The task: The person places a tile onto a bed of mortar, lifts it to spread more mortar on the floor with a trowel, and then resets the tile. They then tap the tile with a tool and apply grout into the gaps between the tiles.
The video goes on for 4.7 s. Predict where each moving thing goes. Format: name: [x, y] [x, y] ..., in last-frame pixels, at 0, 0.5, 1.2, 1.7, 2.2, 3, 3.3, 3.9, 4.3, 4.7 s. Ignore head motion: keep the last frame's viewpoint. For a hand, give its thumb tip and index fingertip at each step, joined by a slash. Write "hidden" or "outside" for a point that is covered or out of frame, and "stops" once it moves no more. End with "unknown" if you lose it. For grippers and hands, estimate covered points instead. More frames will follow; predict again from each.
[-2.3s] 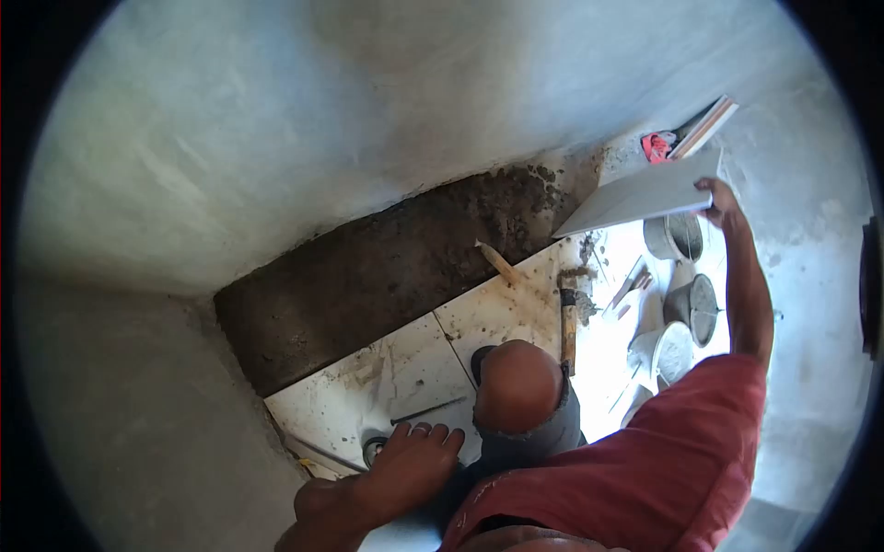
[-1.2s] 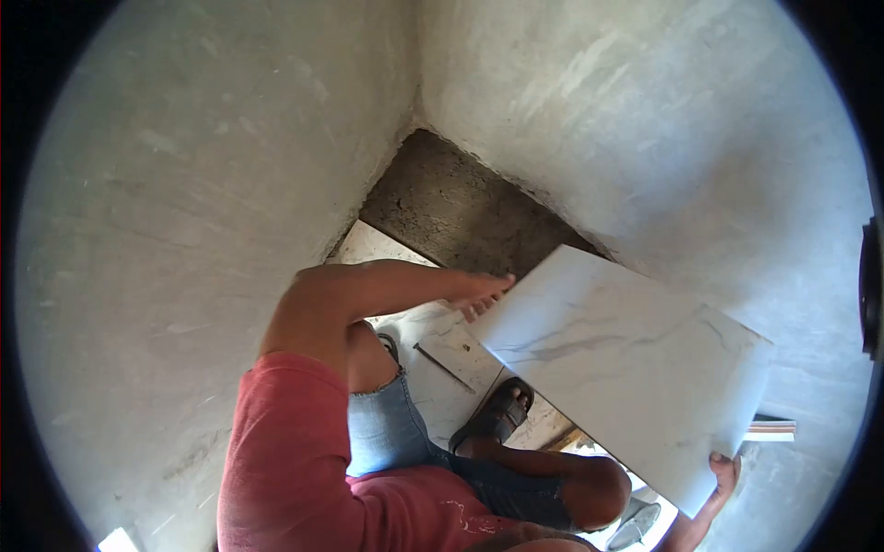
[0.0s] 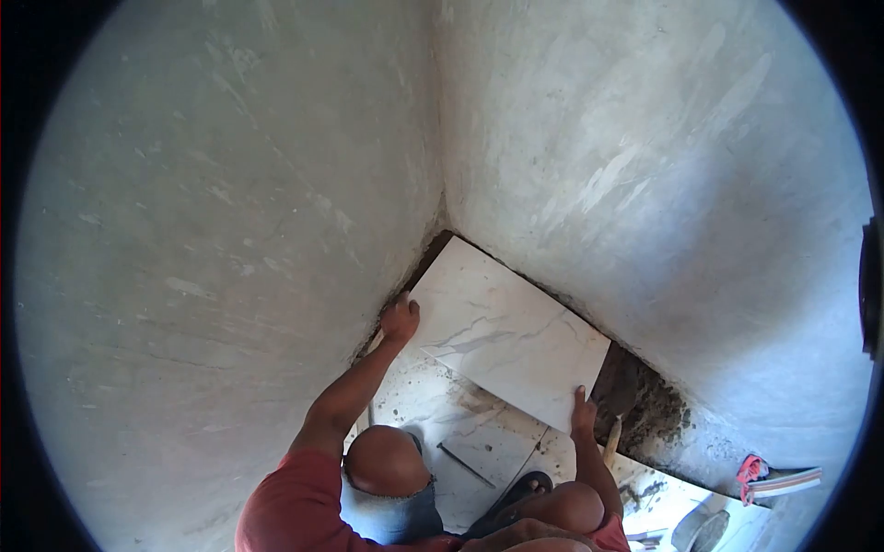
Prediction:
left hand: [414, 300]/[405, 293] [418, 298]/[402, 289] [423, 346]/[414, 325] [422, 356]/[417, 330] [421, 359]/[420, 332] [421, 359]/[421, 335] [427, 358]/[420, 334] [426, 358]/[417, 337] [426, 364]/[416, 342] [425, 353]/[418, 331]
right hand: [582, 384]/[574, 397] [567, 378]/[565, 394] [566, 372]/[565, 394] [557, 378]/[572, 381] [555, 389]/[576, 380] [491, 341]/[495, 309] [438, 280]/[447, 243] [430, 287]/[441, 260] [437, 290]/[446, 264] [444, 320]/[446, 290]

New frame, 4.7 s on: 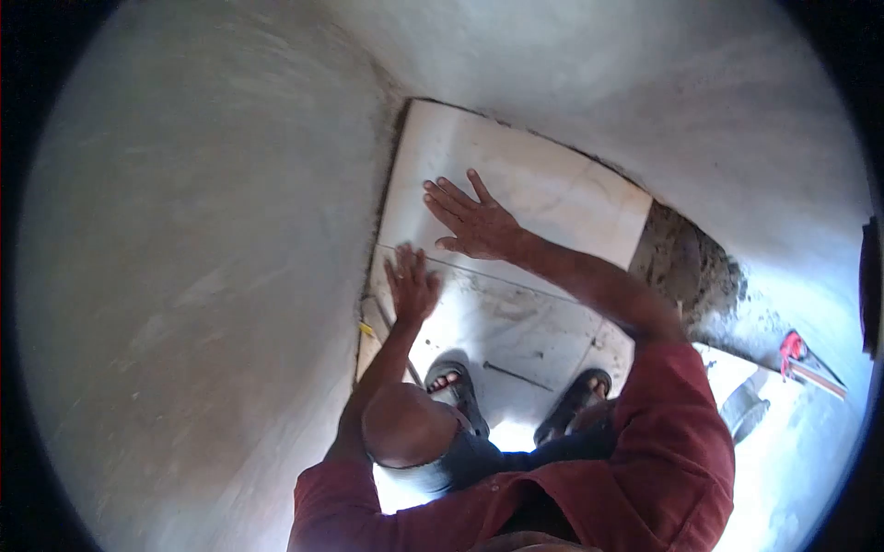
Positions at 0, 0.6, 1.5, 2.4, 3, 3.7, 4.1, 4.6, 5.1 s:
left hand: [437, 269]/[419, 245] [457, 247]/[426, 205] [462, 197]/[455, 159] [464, 206]/[456, 175] [460, 264]/[434, 237] [404, 246]/[390, 225] [402, 240]/[387, 225] stops
right hand: [446, 236]/[436, 192] [541, 254]/[538, 213] [493, 212]/[490, 178] [596, 285]/[598, 257] [586, 291]/[607, 280] [598, 295]/[612, 293] [601, 299]/[617, 291] stops

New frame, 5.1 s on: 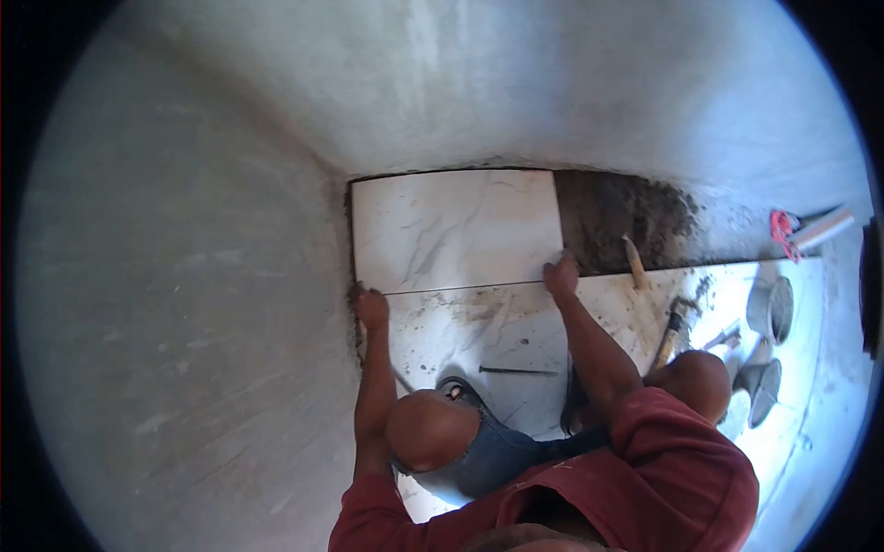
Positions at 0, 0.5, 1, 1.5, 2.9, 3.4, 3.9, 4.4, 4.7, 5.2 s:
wooden-handled mortar trowel: [623, 233] [623, 233] [623, 233] [628, 235] [601, 263] [601, 260] [597, 250] [599, 257] [599, 260] [643, 239]
left hand: [372, 288]/[362, 282] [369, 295]/[360, 284] [376, 285]/[361, 284] [376, 291]/[362, 290] [385, 294]/[365, 284] [398, 291]/[376, 283] [426, 294]/[421, 286] [430, 286]/[438, 282] [430, 281]/[440, 282] [434, 267]/[442, 272]
right hand: [550, 262]/[562, 252] [569, 260]/[570, 254] [568, 270]/[568, 267] [628, 250]/[643, 238] [623, 271]/[626, 278] [624, 269]/[628, 276] [620, 253]/[625, 254] [628, 261]/[633, 262] [623, 263]/[624, 259] [632, 272]/[637, 238]

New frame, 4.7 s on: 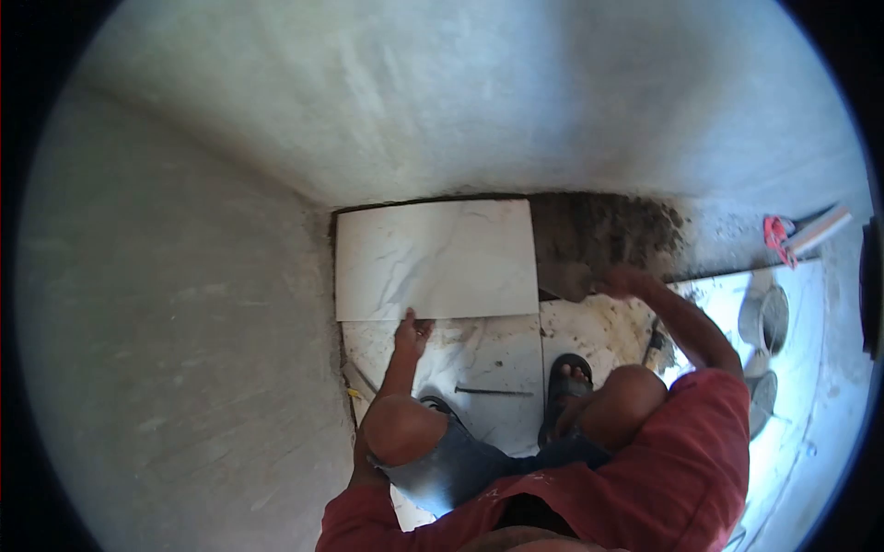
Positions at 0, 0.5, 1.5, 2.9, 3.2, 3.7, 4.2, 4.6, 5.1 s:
white marble-look tile with brown back: [437, 259] [431, 257] [425, 221] [489, 303] [488, 304] [494, 307] [516, 307] [530, 299] [530, 299]
wooden-handled mortar trowel: [575, 282] [618, 259] [632, 277] stops
left hand: [408, 306]/[418, 307] [405, 295]/[413, 299] [322, 239]/[295, 239] [395, 284]/[378, 280] [393, 283]/[376, 283] [388, 290]/[382, 291] [430, 286]/[424, 283] [584, 258]/[584, 233] unknown
right hand: [594, 285]/[598, 280] [602, 294]/[605, 260] [554, 221]/[549, 206] [585, 239]/[586, 236] [581, 241]/[589, 238] [587, 259]/[592, 244] [607, 305]/[609, 302] [640, 383]/[638, 383] [716, 444]/[727, 442]

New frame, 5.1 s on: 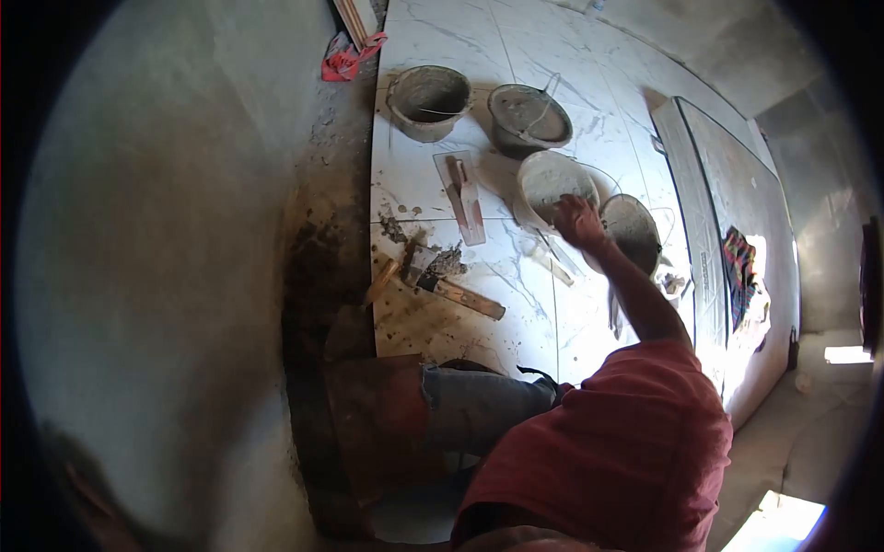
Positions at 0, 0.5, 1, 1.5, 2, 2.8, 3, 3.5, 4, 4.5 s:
wooden-handled mortar trowel: [362, 310] [362, 310] [362, 310] [362, 310] [362, 310] [362, 310] [362, 310] [352, 322] [364, 258] [493, 197]
dark bucket of wet mortar: [529, 120] [529, 120] [528, 120] [521, 119] [505, 132] [471, 206] stops
right hand: [555, 217]/[557, 198] [590, 205]/[593, 201] [563, 120]/[562, 120] [535, 91]/[538, 98] [520, 101]/[519, 120] [500, 204]/[504, 232] [531, 179]/[523, 193] [373, 303]/[354, 295] [407, 271]/[397, 249] [526, 213]/[520, 200]

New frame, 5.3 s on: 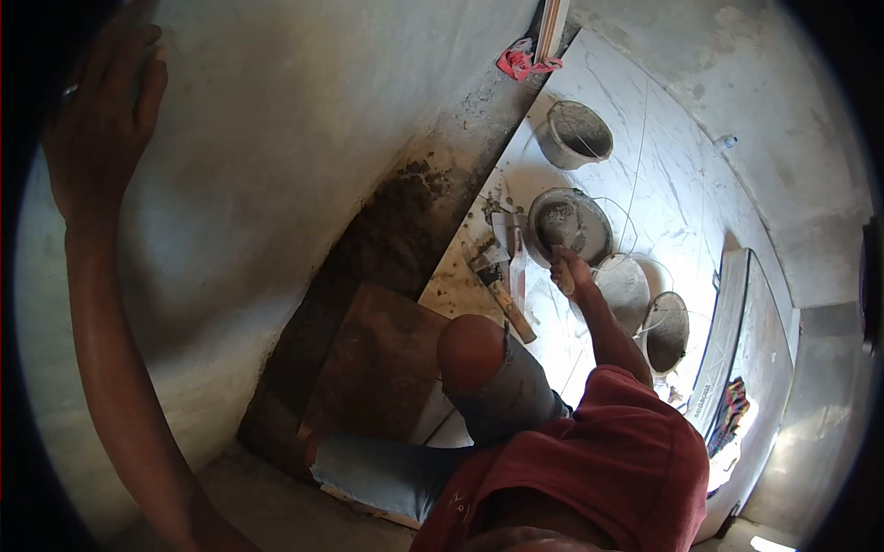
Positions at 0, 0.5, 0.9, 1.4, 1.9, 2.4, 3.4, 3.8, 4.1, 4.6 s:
wooden-handled mortar trowel: [559, 237] [570, 244] [466, 283] [366, 379] [375, 382] [392, 372] [395, 320] [389, 344] [403, 364] [387, 370]
left hand: [141, 53]/[144, 24] [153, 73]/[150, 54] [280, 293]/[271, 272] [290, 473]/[273, 459] [303, 476]/[286, 461] [305, 475]/[287, 460] [305, 463]/[289, 449] stops
right hand: [560, 244]/[559, 250] [574, 269]/[574, 273] [506, 313]/[494, 300] [406, 357]/[385, 355] [431, 380]/[412, 375] [443, 388]/[426, 380] [433, 334]/[431, 322] [420, 357]/[422, 347] [439, 381]/[431, 365] [424, 380]/[421, 365]

